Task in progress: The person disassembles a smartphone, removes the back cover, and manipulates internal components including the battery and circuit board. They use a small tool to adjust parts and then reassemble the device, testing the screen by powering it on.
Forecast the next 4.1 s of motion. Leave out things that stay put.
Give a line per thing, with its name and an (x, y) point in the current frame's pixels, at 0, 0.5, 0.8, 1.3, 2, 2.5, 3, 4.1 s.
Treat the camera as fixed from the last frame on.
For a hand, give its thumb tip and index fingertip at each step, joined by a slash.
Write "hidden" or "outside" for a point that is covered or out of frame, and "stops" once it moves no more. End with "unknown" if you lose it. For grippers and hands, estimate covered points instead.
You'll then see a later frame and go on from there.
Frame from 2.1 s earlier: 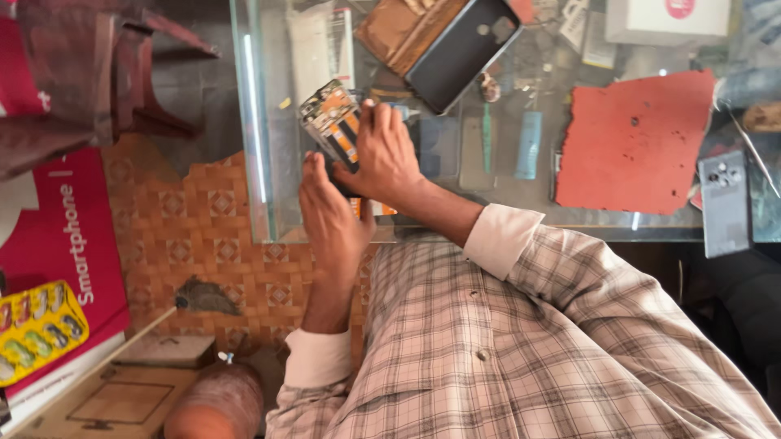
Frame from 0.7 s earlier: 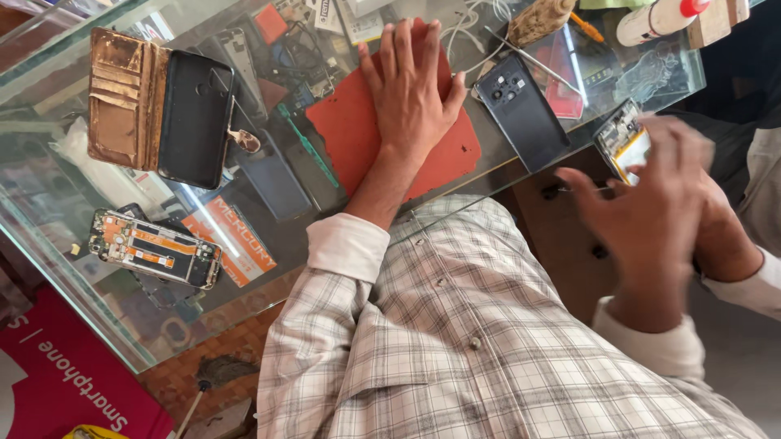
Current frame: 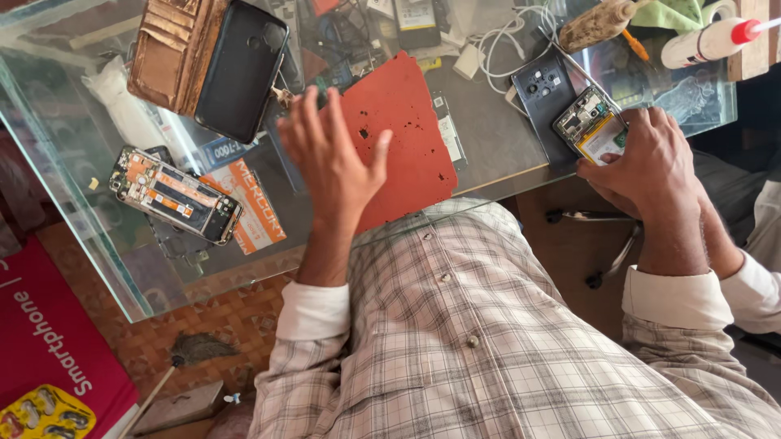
red rubber mat: (390, 144) (424, 130) (439, 120) stops
open smartphone with yellow-edged battery: (598, 134) (553, 103) (465, 113) (456, 169) (473, 172) (479, 172) (472, 170) (447, 97)
left hand: (385, 130)/(330, 92) (412, 142)/(364, 106) (430, 146)/(417, 112) (438, 158)/(439, 127) (459, 170)/(458, 137) (459, 163)/(465, 151) (446, 156)/(454, 140) (459, 109)/(431, 47)
right hand: (582, 165)/(625, 115) (547, 137)/(582, 79) (464, 147)/(488, 87) (496, 122)/(488, 85) (503, 130)/(508, 109) (507, 129)/(519, 111) (505, 126)/(506, 105) (680, 104)/(702, 89)

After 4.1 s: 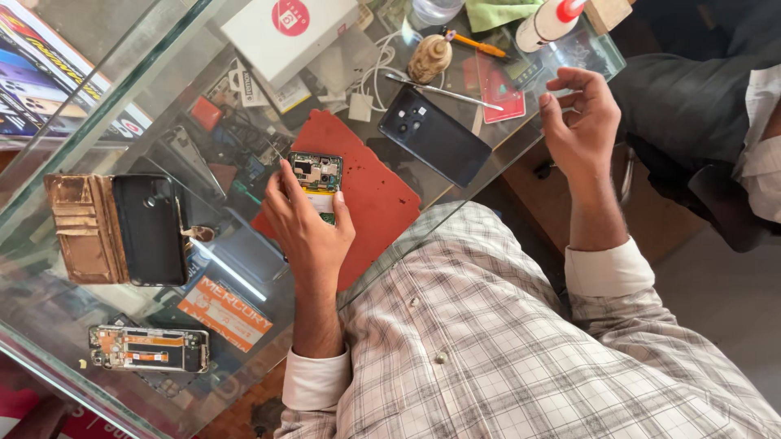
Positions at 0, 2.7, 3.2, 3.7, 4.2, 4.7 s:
open smartphone with yellow-edged battery: (315, 199) (317, 208) (308, 215) (317, 205) (321, 202) (326, 200)
small clear plastic bag: hidden hidden hidden (381, 208) (360, 193) (384, 177)
left hand: (339, 194)/(281, 161) (344, 199)/(304, 183) (354, 209)/(310, 186) (349, 217)/(286, 196) (346, 211)/(301, 189) (371, 191)/(374, 187)
right hand: (545, 96)/(559, 75) outside (570, 28)/(570, 2) (385, 202)/(361, 180) (369, 190)/(343, 165) (388, 164)/(394, 169)

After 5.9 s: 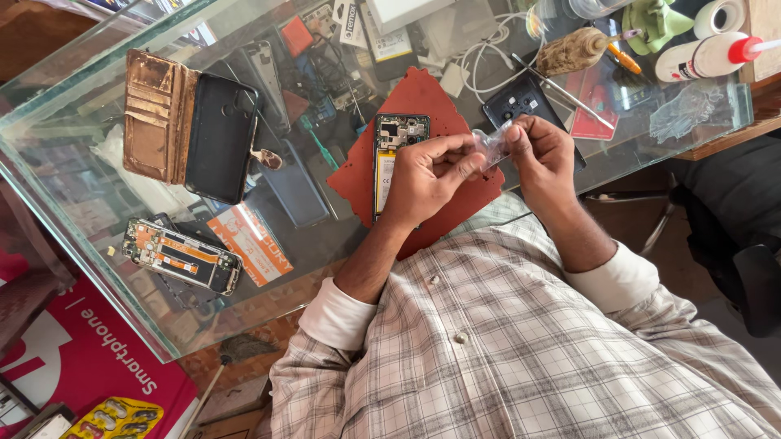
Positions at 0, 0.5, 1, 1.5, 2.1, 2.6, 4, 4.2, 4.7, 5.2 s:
dark phone back cover: (531, 116) (531, 116) (531, 116) (531, 116) (531, 116) (531, 116) (519, 115) (494, 98) stops
small clear plastic bag: (492, 146) (500, 136) (512, 138) (527, 136) (528, 135) (527, 128) (502, 115) (493, 96) (495, 90) (494, 99)
left hand: (480, 159)/(479, 137) (517, 165)/(504, 117) (503, 154)/(514, 133) (519, 162)/(533, 143) (518, 145)/(530, 131) (514, 146)/(524, 123) (510, 114)/(488, 112) (490, 97)/(477, 95) (489, 90)/(482, 90) (484, 91)/(490, 83)
right hand: (513, 129)/(507, 142) (514, 124)/(495, 129) (526, 123)/(497, 130) (544, 127)/(520, 121) (540, 130)/(524, 122) (541, 127)/(536, 125) (504, 145)/(518, 108) (488, 120)/(497, 87) (506, 94)/(504, 81) (503, 103)/(502, 88)

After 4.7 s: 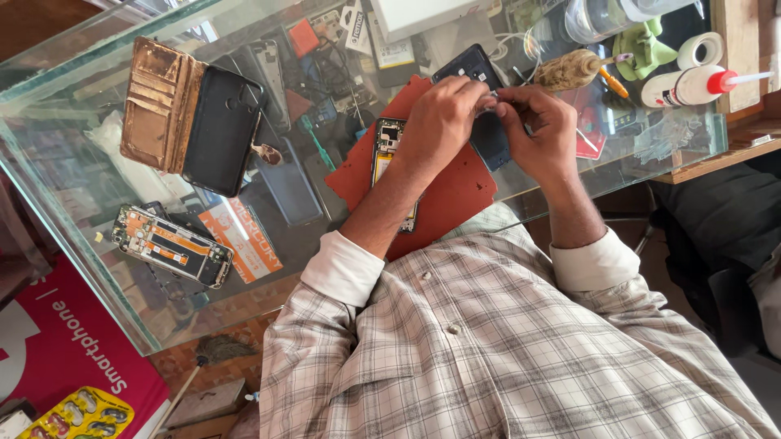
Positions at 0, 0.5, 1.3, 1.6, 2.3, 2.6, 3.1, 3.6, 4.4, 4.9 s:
small clear plastic bag: (491, 100) (489, 109) (482, 98) (484, 105) (489, 103) (493, 108) (605, 111) (584, 99) (573, 97) (573, 97)
crusty brown squeeze bottle: (567, 69) (567, 69) (567, 69) (567, 69) (567, 69) (567, 69) (567, 69) (592, 44) (580, 65) (580, 65)
left hand: (486, 99)/(478, 99) (480, 100)/(486, 92) (481, 87)/(478, 82) (482, 92)/(479, 87) (485, 91)/(487, 79) (480, 87)/(480, 74) (513, 125)/(496, 101) (587, 76)/(586, 22) (431, 107)/(388, 76) (426, 166)/(361, 124)
right hand: (501, 105)/(500, 92) (498, 114)/(497, 99) (494, 110)/(500, 90) (491, 103)/(497, 88) (505, 101)/(506, 88) (510, 101)/(514, 100) (627, 115)/(626, 113) (600, 86)/(606, 80) (601, 102)/(600, 101) (487, 132)/(484, 121)

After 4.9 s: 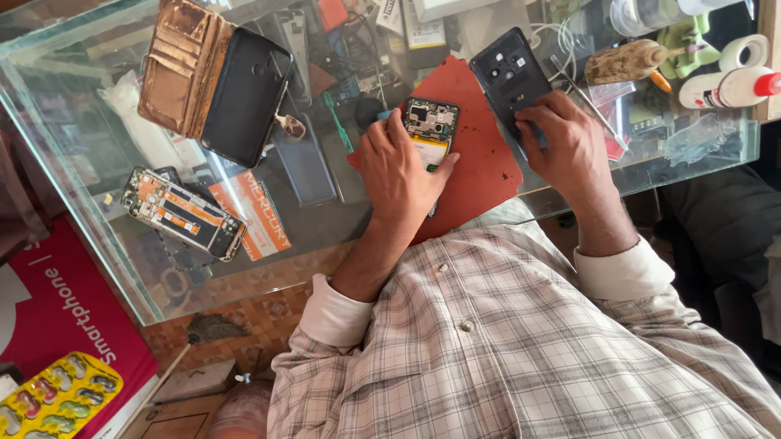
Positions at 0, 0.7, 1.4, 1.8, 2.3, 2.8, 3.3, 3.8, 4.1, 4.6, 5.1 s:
open smartphone with yellow-edged battery: (423, 149) (441, 193) (457, 211) (459, 208) (462, 210) (450, 210) (434, 212) (453, 215) stops
left hand: (455, 156)/(395, 106) (446, 174)/(429, 136) (443, 183)/(445, 147) (439, 189)/(445, 146) (438, 182)/(444, 152) (422, 180)/(427, 149) (403, 184)/(407, 151) (424, 198)/(424, 159) (424, 198)/(421, 159) (422, 200)/(421, 162) (429, 200)/(426, 164)
right hand: (522, 125)/(521, 114) (485, 172)/(481, 159) (468, 172)/(456, 162) (456, 181)/(459, 171) (509, 169)/(513, 124) (505, 188)/(478, 143) (460, 174)/(449, 169) (448, 202)/(461, 151) (447, 199)/(462, 153) (443, 199)/(464, 156) (447, 195)/(470, 161)

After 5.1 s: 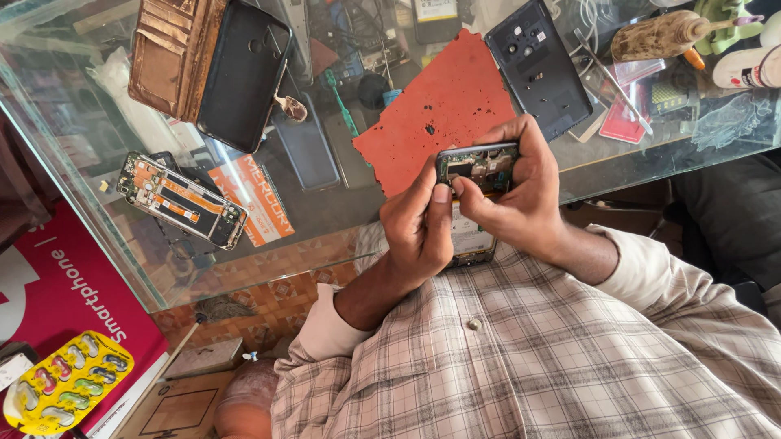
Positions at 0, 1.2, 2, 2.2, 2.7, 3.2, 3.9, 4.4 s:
left hand: (441, 187)/(438, 148) (435, 168)/(443, 134) (443, 165)/(439, 160) (438, 165)/(437, 161) (444, 178)/(439, 181) (441, 191)/(434, 134) stops
right hand: (461, 182)/(486, 145) (485, 143)/(493, 136) (557, 89)/(564, 92) (566, 82)/(555, 81) (459, 170)/(461, 133) (459, 176)/(471, 136) (460, 176)/(471, 138) (497, 182)/(482, 135)

